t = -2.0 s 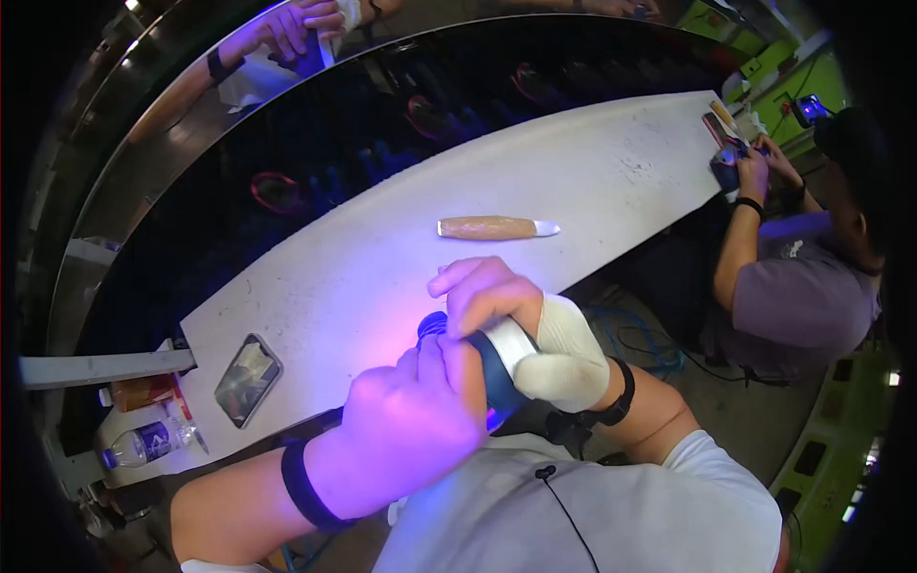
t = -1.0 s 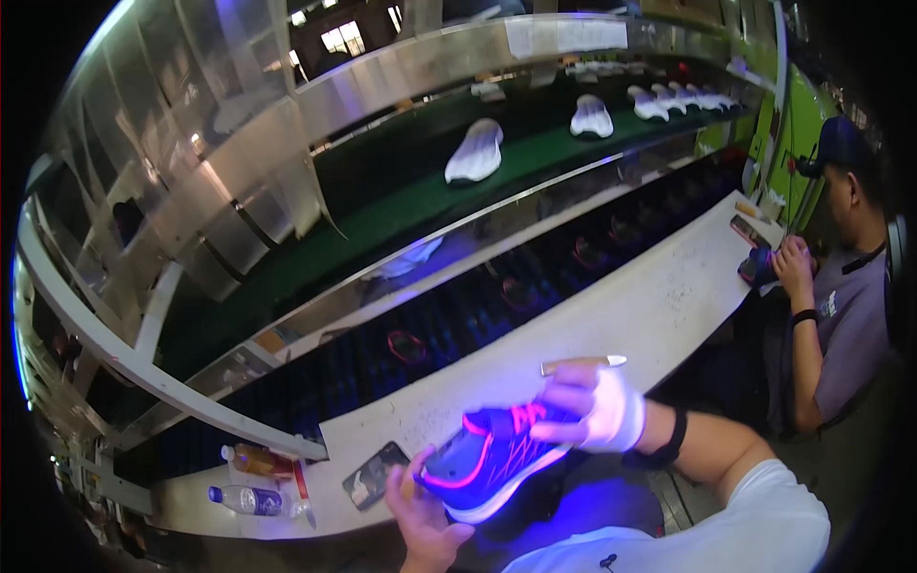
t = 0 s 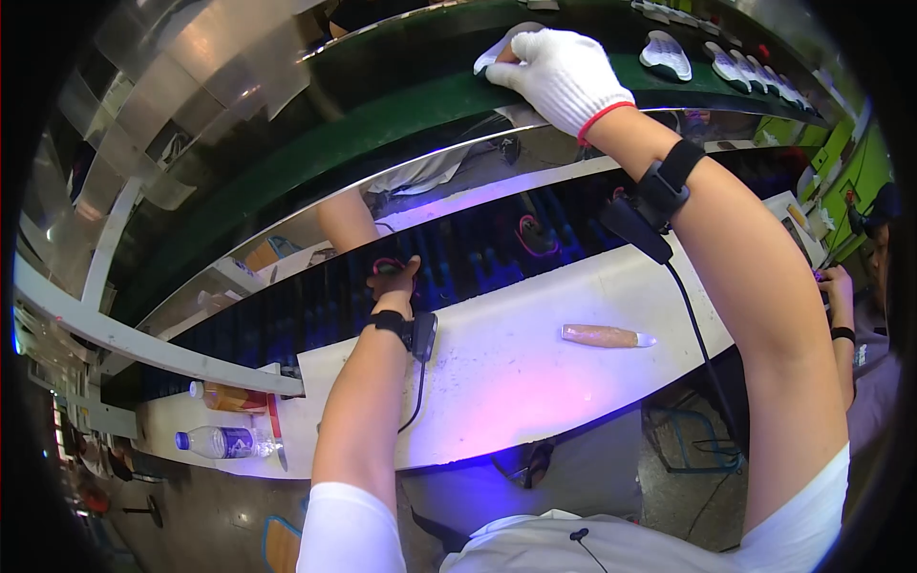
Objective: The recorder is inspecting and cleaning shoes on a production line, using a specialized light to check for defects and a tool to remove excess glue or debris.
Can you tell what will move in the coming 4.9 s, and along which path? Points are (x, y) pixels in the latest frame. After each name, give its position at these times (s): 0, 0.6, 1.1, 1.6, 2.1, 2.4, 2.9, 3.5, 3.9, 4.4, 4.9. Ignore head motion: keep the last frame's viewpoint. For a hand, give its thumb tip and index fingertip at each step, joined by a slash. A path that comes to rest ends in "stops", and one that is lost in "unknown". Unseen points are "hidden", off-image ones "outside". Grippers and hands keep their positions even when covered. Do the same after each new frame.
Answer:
navy shoe upper with pink laces: (390, 276) (492, 394) (486, 376) (515, 432) (513, 454) (515, 455) (497, 452) (471, 461) (454, 465) (452, 464) (549, 440)
white shoe sole: (504, 50) (483, 135) (620, 396) (549, 465) (536, 495) (532, 506) (502, 497) (472, 516) (458, 504) (474, 492) (576, 481)
left hand: (412, 260)/(382, 278) (472, 394)/(487, 391) (532, 358)/(510, 353) (521, 457)/(508, 463) (532, 518)/(492, 499) (527, 530)/(485, 507) (467, 516)/(464, 484) (491, 531)/(462, 501) (459, 523)/(430, 487) (464, 501)/(408, 452) (545, 487)/(533, 454)
right hand: (496, 72)/(513, 68) (533, 166)/(511, 130) (640, 400)/(646, 376) (563, 480)/(584, 448) (531, 508)/(564, 480) (529, 519)/(563, 485) (502, 507)/(533, 472) (501, 506)/(506, 479) (483, 498)/(496, 461) (471, 489)/(485, 469) (566, 525)/(576, 457)

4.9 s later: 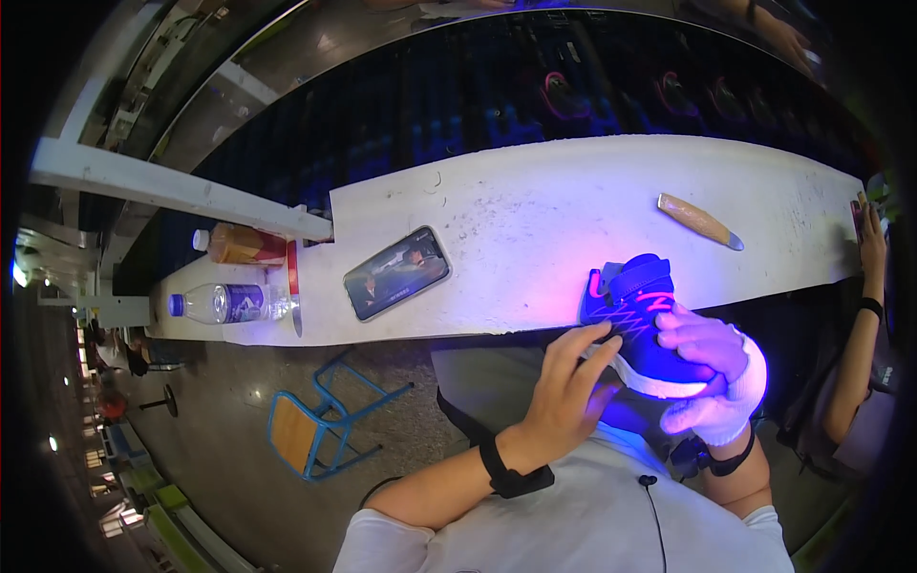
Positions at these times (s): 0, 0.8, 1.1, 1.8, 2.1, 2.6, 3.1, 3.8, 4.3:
navy shoe upper with pink laces: (640, 322) (642, 327) (676, 304) (637, 298) (582, 278) (619, 238) (684, 349) (636, 271) hidden
white shoe sole: (652, 384) (649, 402) (697, 344) (693, 295) (662, 252) (646, 220) (710, 358) (622, 364) hidden
left hand: (609, 385)/(613, 337) (651, 402)/(628, 371) (652, 357)/(658, 326) (656, 353)/(645, 239) (610, 335)/(567, 257) (621, 271)/(581, 214) (667, 363)/(676, 326) (510, 421)/(415, 321) (474, 362)/(410, 302)
right hand: (644, 438)/(680, 348) (640, 436)/(677, 386) (707, 358)/(715, 317) (668, 363)/(660, 232) (689, 185)/(665, 192) (641, 177)/(625, 183) (717, 403)/(691, 305) (718, 276)/(725, 287) unknown

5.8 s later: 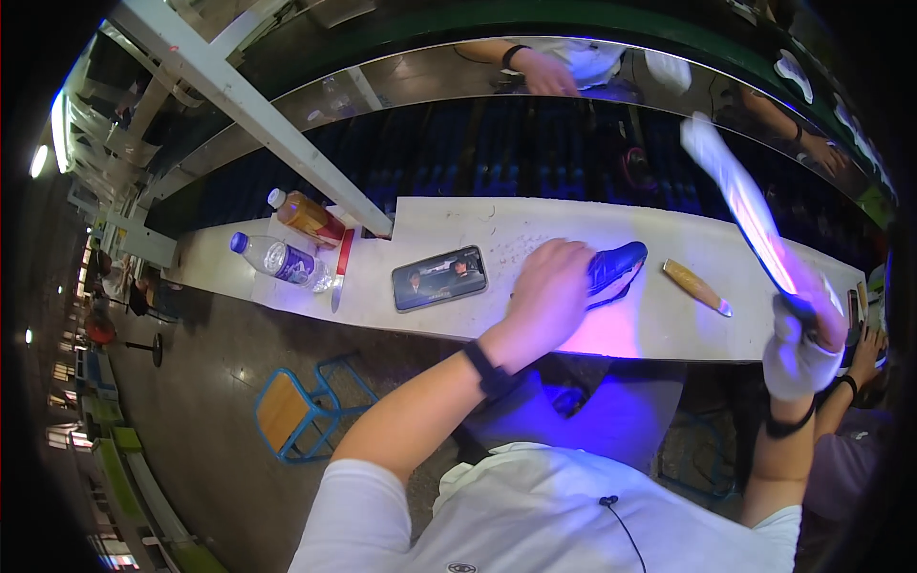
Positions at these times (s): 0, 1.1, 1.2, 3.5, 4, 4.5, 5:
navy shoe upper with pink laces: (599, 275) (634, 324) (632, 325) (536, 335) (634, 333) (621, 335) (615, 330)
white shoe sole: (745, 215) (630, 374) (627, 377) (543, 375) (653, 386) (627, 394) (628, 399)
left hand: (592, 285)/(588, 260) (614, 401)/(598, 368) (613, 405)/(590, 373) (526, 385)/(506, 321) (616, 405)/(628, 359) (630, 408)/(605, 378) (639, 412)/(615, 379)
right hand: (770, 288)/(779, 270) (622, 390)/(649, 368) (621, 394)/(648, 373) (538, 377)/(554, 368) (640, 436)/(668, 351) (617, 427)/(648, 361) (612, 433)/(642, 358)

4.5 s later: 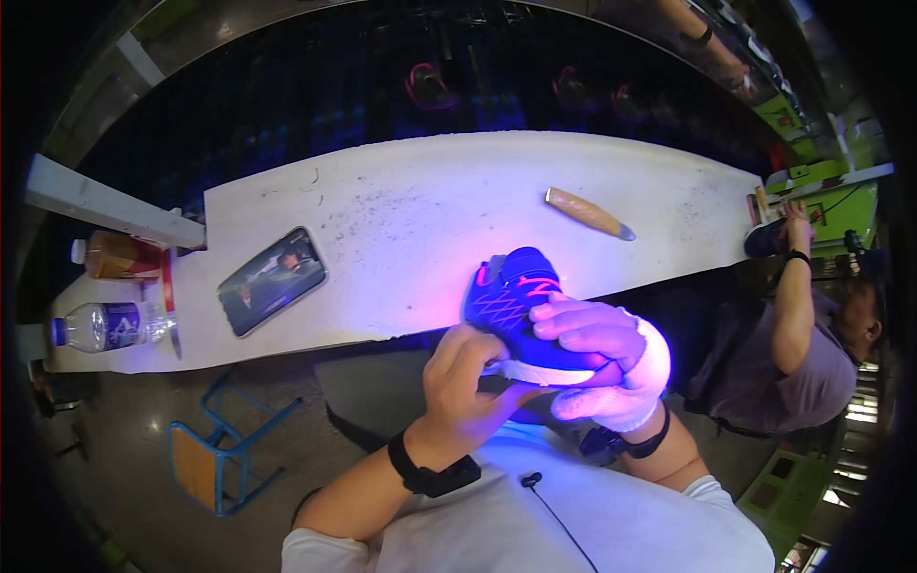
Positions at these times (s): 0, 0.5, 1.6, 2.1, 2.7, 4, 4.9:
navy shoe upper with pink laces: (519, 312) (514, 310) (644, 267) (449, 251) (439, 264) (505, 355) hidden
white shoe sole: (542, 374) (539, 383) (651, 302) (537, 270) (491, 226) (519, 381) hidden
left hand: (545, 380)/(505, 355) (562, 389)/(522, 365) (550, 343)/(571, 309) (518, 330)/(501, 195) (473, 308)/(414, 252) (443, 409)/(410, 354) (341, 307)/(286, 253)
right hand: (543, 422)/(564, 340) (540, 430)/(556, 339) (584, 346)/(597, 305) (578, 268)/(537, 233) (532, 149)/(507, 166) (468, 382)/(474, 282) unknown

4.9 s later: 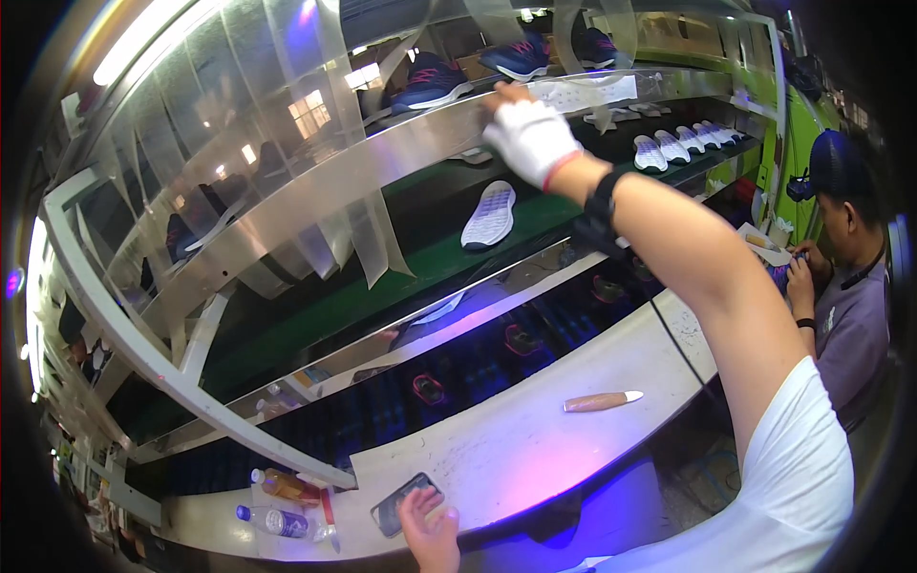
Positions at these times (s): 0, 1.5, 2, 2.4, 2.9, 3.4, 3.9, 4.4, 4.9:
navy shoe upper with pink laces: (428, 388) (517, 451) (537, 472) (538, 486) (538, 500) (510, 507) (501, 519) (494, 524) (487, 537)
white shoe sole: (490, 215) (599, 441) (580, 490) (554, 506) (556, 519) (531, 519) (516, 536) (506, 537) (504, 545)
left hand: (453, 507)/(415, 483) (552, 427)/(531, 428) (551, 489)/(532, 486) (559, 526)/(534, 517) (542, 538)/(518, 533) (485, 520)/(493, 512) (536, 554)/(502, 523) (499, 561)/(478, 546) (506, 563)/(461, 525)
right hand: (496, 140)/(492, 118) (623, 423)/(619, 418) (597, 499)/(609, 466) (564, 520)/(577, 492) (555, 540)/(576, 511) (533, 543)/(541, 508) (523, 548)/(525, 519) (519, 546)/(530, 509) (511, 537)/(514, 522)

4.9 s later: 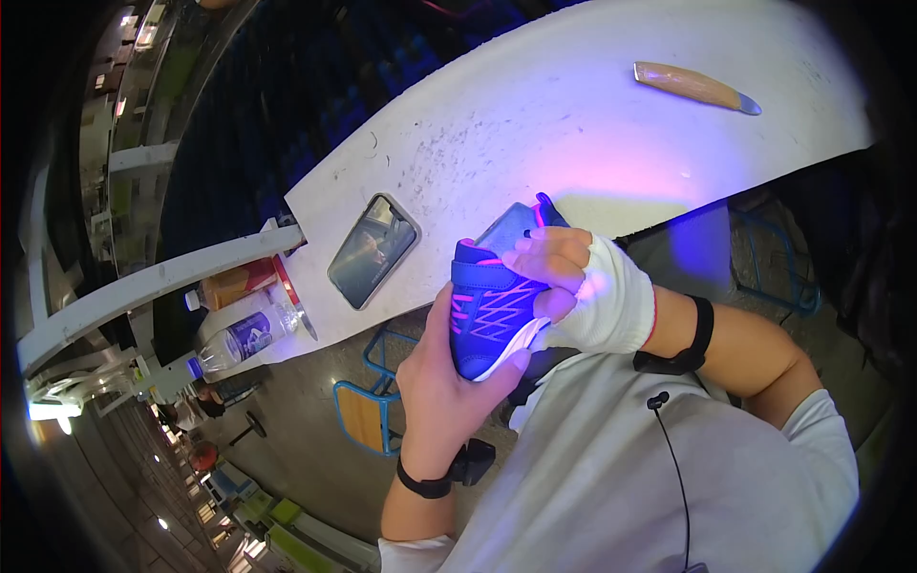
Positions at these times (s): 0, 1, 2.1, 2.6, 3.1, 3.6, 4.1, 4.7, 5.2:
navy shoe upper with pink laces: (496, 298) (667, 224) (518, 234) (515, 207) (585, 150) (698, 327) (536, 274) (559, 249) (567, 240)
white shoe sole: (521, 341) (700, 293) (614, 204) (613, 138) (616, 103) (738, 339) (583, 292) (612, 281) (623, 271)
left hand: (524, 360)/(452, 287) (667, 290)/(650, 282) (586, 297)/(536, 155) (577, 259)/(503, 183) (628, 200)/(523, 136) (675, 335)/(694, 232) (534, 325)/(489, 287) (561, 306)/(505, 270) (573, 298)/(515, 257)
right hand: (533, 313)/(539, 287) (716, 342)/(735, 249) (704, 155)/(640, 140) (594, 27)/(565, 61) (583, 71)/(555, 83) (740, 419)/(690, 229) (609, 301)/(637, 241) (625, 297)/(589, 190) (625, 276)/(591, 193)

